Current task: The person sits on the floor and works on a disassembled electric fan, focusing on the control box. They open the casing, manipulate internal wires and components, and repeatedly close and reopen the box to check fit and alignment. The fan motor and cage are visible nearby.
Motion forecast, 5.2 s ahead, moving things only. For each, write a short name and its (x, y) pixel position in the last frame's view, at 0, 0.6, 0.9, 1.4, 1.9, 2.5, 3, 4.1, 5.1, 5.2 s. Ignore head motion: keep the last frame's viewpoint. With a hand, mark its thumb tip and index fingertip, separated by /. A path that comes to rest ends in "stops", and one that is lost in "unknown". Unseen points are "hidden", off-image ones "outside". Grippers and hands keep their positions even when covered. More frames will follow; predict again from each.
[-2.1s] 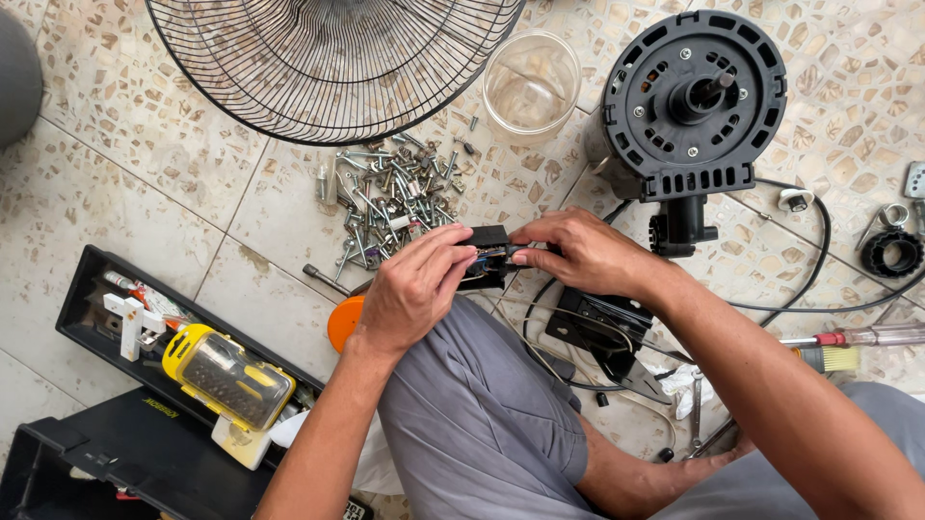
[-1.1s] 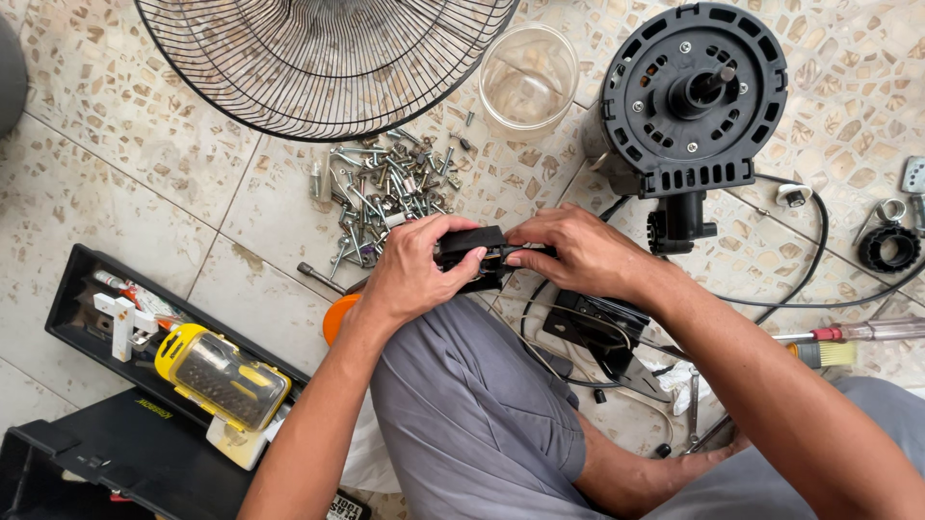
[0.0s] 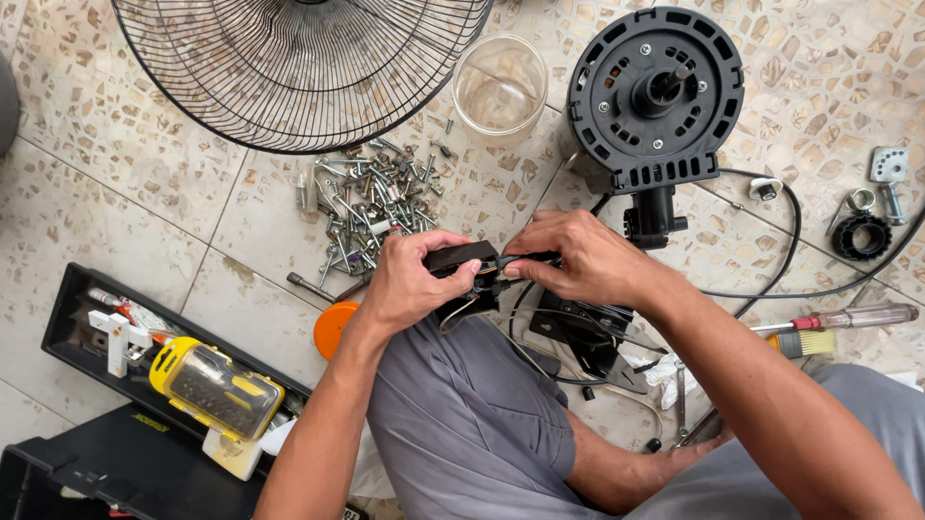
left hand: (474, 266)/(470, 245) (474, 260)/(474, 244) (480, 268)/(476, 245) (480, 267)/(478, 246) (480, 266)/(475, 244) (478, 264)/(475, 245) (478, 258)/(475, 244) (474, 257)/(479, 222) (488, 262)/(488, 242) (487, 259)/(491, 243)
right hand: (512, 276)/(509, 261) (508, 265)/(505, 249) (506, 263)/(503, 255) (505, 260)/(503, 258) (508, 263)/(494, 251) (511, 266)/(497, 258) (500, 269)/(490, 258) (519, 261)/(510, 246) (520, 271)/(510, 246) (510, 270)/(508, 253)

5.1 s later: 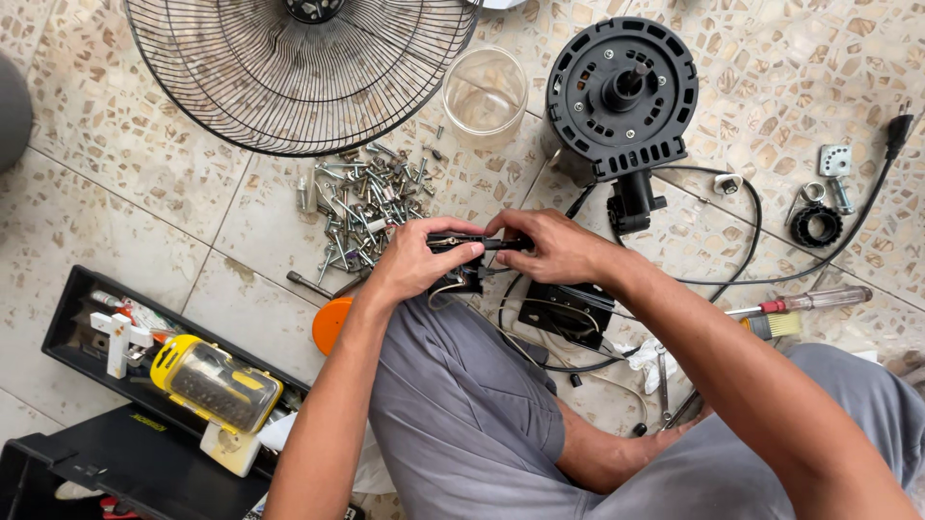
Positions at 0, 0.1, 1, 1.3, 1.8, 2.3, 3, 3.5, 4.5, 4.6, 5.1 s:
small black control box with wires: (458, 260) (459, 260) (460, 260) (461, 260) (464, 248) (462, 248) (465, 255) (465, 251) (479, 257) stops
left hand: (475, 249)/(474, 233) (473, 247)/(478, 233) (467, 256)/(482, 223) (468, 251)/(482, 222) (468, 251)/(480, 215) (469, 247)/(481, 212) (466, 244)/(477, 223) (468, 239)/(479, 220) (487, 253)/(488, 216) stops
right hand: (505, 258)/(496, 237) (496, 257)/(493, 243) (481, 255)/(512, 260) (483, 251)/(510, 255) (485, 249)/(500, 250) (483, 242)/(497, 229) (497, 261)/(497, 245) (487, 245)/(493, 235) (507, 246)/(501, 224) (505, 248)/(500, 226) (501, 254)/(499, 231)

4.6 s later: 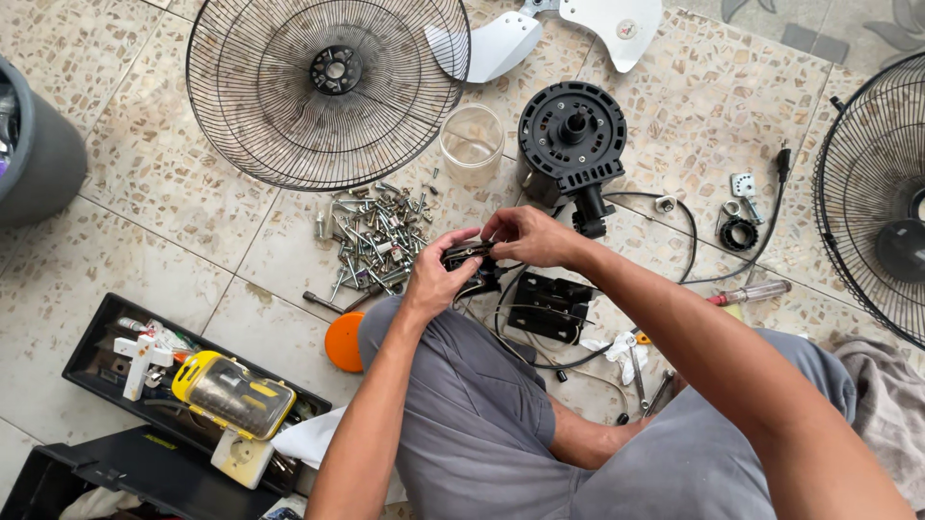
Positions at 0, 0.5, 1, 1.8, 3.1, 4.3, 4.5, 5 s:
small black control box with wires: (471, 266) (472, 268) (480, 279) (496, 317) (492, 286) (492, 266) stops
black metal mounting bracket: (549, 308) (549, 308) (549, 308) (552, 325) (861, 336) outside (758, 375) (587, 294)
left hand: (480, 262)/(479, 232) (478, 258)/(479, 239) (468, 246)/(483, 243) (507, 331)/(497, 309) (501, 309)/(493, 256) (499, 291)/(495, 239) stops
right hand: (494, 255)/(488, 241) (491, 260)/(488, 244) (646, 290)/(620, 245) (567, 352)/(579, 326) (822, 374)/(852, 368) outside (812, 385)/(791, 373) (612, 274)/(624, 303)

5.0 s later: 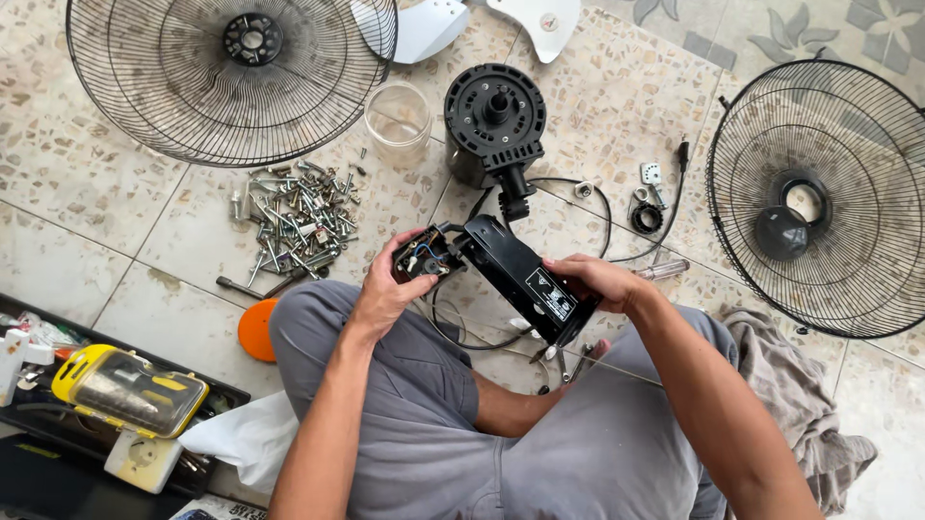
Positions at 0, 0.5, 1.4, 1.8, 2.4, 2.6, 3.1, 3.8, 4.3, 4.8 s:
small black control box with wires: (425, 257) (420, 255) (433, 270) (435, 270) (440, 279) (445, 280) (448, 292) stops
black metal mounting bracket: (523, 280) (514, 281) (465, 243) (467, 243) (476, 254) stops
left hand: (436, 280)/(428, 232) (431, 278)/(422, 231) (442, 291)/(438, 249) (442, 292)/(436, 252) (446, 298)/(447, 253) (449, 300)/(452, 256) (457, 279)/(456, 261) (455, 274)/(446, 267) (460, 271)/(438, 250) (462, 271)/(445, 252)
right hand: (545, 259)/(557, 285) (534, 263)/(525, 270) (495, 232)/(493, 241) (490, 261)/(492, 265) (487, 285)/(511, 249) (490, 297)/(508, 245) (484, 310)/(510, 244) stops

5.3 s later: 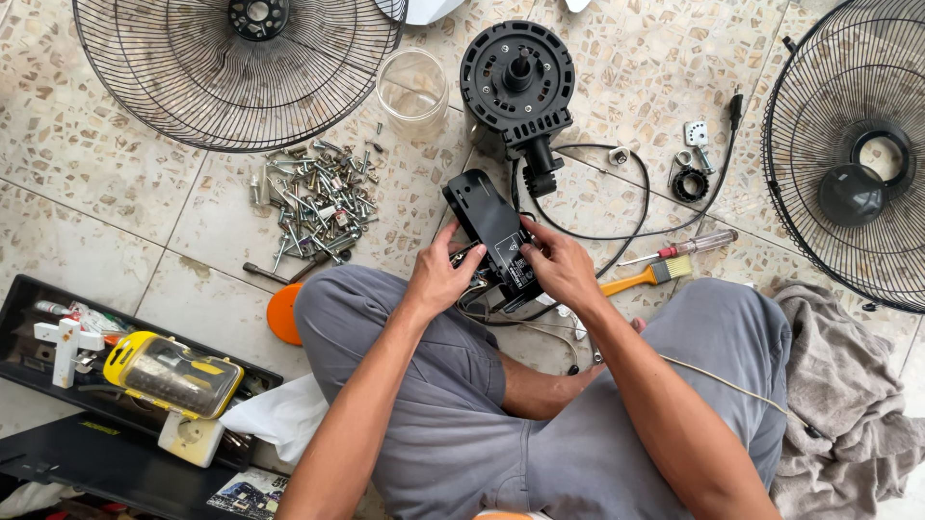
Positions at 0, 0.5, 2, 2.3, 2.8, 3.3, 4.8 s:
small black control box with wires: (470, 269) (473, 264) (456, 252) (464, 263) (459, 264) (458, 265) (459, 256)
black metal mounting bracket: (491, 235) (494, 231) (486, 233) (482, 238) (483, 243) (485, 246) (641, 305)
left hand: (480, 250)/(459, 218) (483, 245)/(461, 214) (462, 225)/(444, 219) (444, 213)/(447, 229) (474, 288)/(435, 229) (477, 287)/(445, 235) (482, 273)/(452, 223)
right hand: (525, 248)/(524, 216) (527, 234)/(526, 213) (515, 228)/(515, 203) (513, 230)/(519, 217) (534, 235)/(529, 225) (539, 242)/(524, 234) (731, 318)/(647, 319)

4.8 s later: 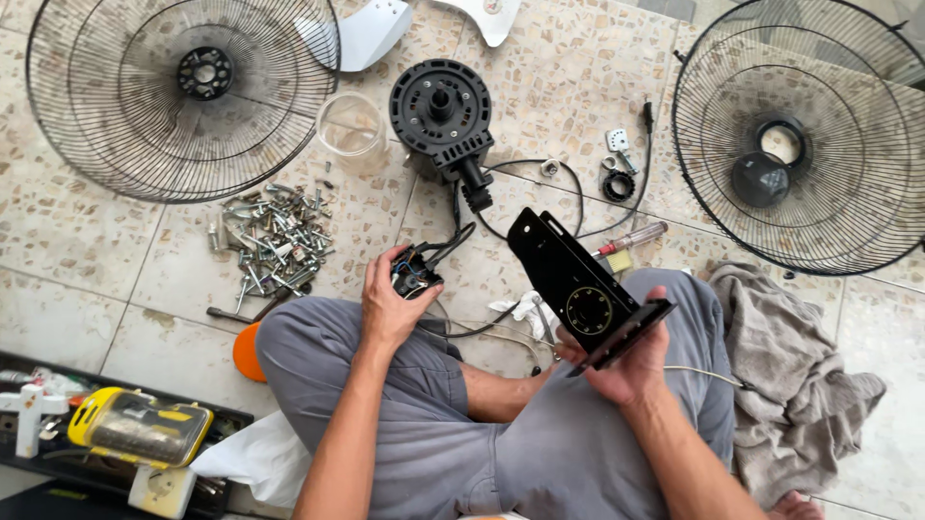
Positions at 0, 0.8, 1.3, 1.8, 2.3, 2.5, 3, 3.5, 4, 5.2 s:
small black control box with wires: (413, 273) (418, 279) (440, 292) (448, 295) (445, 292) (444, 300) (448, 305) (447, 301) (441, 302) (456, 312)
black metal mounting bracket: (581, 290) (556, 316) (549, 304) (544, 298) (530, 307) (510, 296) (474, 275) (461, 272) (446, 272) (446, 276)
left hand: (438, 286)/(402, 243) (420, 261)/(409, 252) (437, 267)/(431, 266) (437, 268)/(442, 264) (436, 270)/(437, 265) (441, 273)/(441, 268) (439, 269)/(433, 274) (425, 267)/(422, 277) (475, 322)/(418, 270) (479, 333)/(446, 287)
right hand: (660, 288)/(587, 302) (675, 328)/(589, 335) (616, 310)/(584, 318) (609, 319)/(581, 317) (603, 325)/(570, 325) (582, 311)/(559, 313) (538, 282)/(514, 292) (522, 281)/(497, 299) (490, 293)/(462, 292) (479, 323)/(480, 279)

